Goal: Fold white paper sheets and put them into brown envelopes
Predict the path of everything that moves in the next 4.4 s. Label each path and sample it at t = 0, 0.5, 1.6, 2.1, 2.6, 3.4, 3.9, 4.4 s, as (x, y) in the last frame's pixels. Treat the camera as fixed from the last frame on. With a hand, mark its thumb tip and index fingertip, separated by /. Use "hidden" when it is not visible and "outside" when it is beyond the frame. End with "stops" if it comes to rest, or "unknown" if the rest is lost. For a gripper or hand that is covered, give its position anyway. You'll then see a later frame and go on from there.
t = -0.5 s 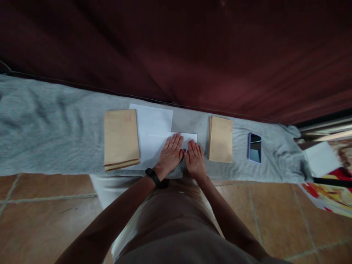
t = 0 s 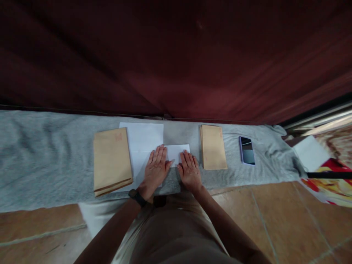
folded white paper: (174, 155) (173, 156) (178, 147) (177, 167) (178, 168) (180, 167) (177, 165) (176, 167)
left hand: (170, 162)/(166, 148) (169, 162)/(165, 148) (164, 157)/(167, 155) (165, 179)/(171, 178) (164, 182)/(170, 180) (179, 171)/(176, 158) (175, 171)/(177, 158) (171, 177)/(169, 163)
right hand: (179, 166)/(181, 154) (181, 156)/(182, 146) (193, 151)/(187, 151) (188, 174)/(182, 169) (180, 171)/(180, 159) (185, 163)/(183, 155) (178, 170)/(178, 159) (180, 172)/(182, 160)

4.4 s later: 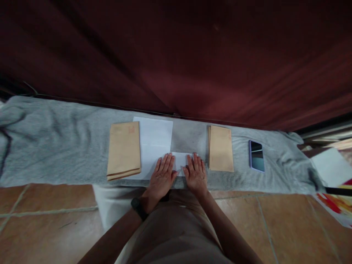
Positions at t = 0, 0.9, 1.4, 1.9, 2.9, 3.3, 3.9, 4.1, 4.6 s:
brown envelope: (124, 147) (124, 147) (119, 145) (113, 143) (142, 158) (131, 155) (133, 154) stops
brown envelope: hidden hidden hidden (135, 142) (120, 132) stops
left hand: (176, 172)/(176, 158) (131, 153)/(108, 147) unknown

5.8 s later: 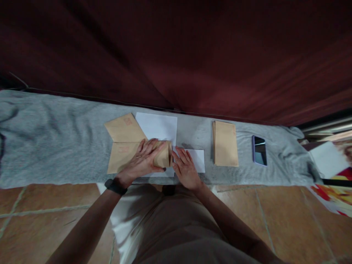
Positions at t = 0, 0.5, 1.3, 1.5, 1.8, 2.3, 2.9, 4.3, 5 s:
brown envelope: (140, 156) (142, 157) (143, 155) (145, 154) (149, 154) (144, 150) (140, 150) stops
left hand: (162, 169)/(164, 143) (163, 169)/(166, 143) (165, 168)/(169, 144) (162, 169)/(166, 144) (151, 169)/(156, 143) (147, 164)/(150, 138) (182, 179)/(182, 159) (185, 187)/(186, 166) (190, 176)/(189, 161)
right hand: (174, 164)/(172, 153) (184, 163)/(183, 152) (167, 154)/(165, 152) (166, 154)/(166, 154) (169, 154)/(168, 154) (180, 152)/(176, 151) (183, 163)/(181, 152) (199, 182)/(202, 167) (189, 166)/(189, 153)

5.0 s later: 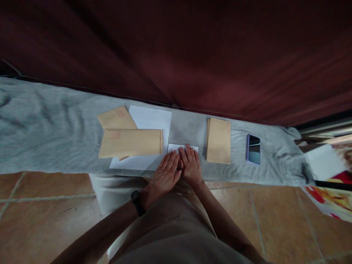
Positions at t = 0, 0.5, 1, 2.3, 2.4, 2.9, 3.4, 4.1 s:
left hand: (180, 171)/(180, 156) (186, 161)/(181, 146) (180, 173)/(179, 157) (175, 148)/(176, 148) (175, 147)/(175, 146) (175, 146)/(179, 141) (186, 160)/(178, 145) (177, 150)/(180, 141)
right hand: (181, 161)/(181, 149) (186, 162)/(188, 149) unknown

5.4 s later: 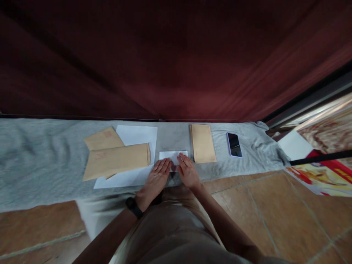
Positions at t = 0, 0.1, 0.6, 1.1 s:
left hand: (163, 173)/(172, 164) (163, 173)/(171, 164) (138, 170)/(137, 147) (136, 170)/(138, 145)

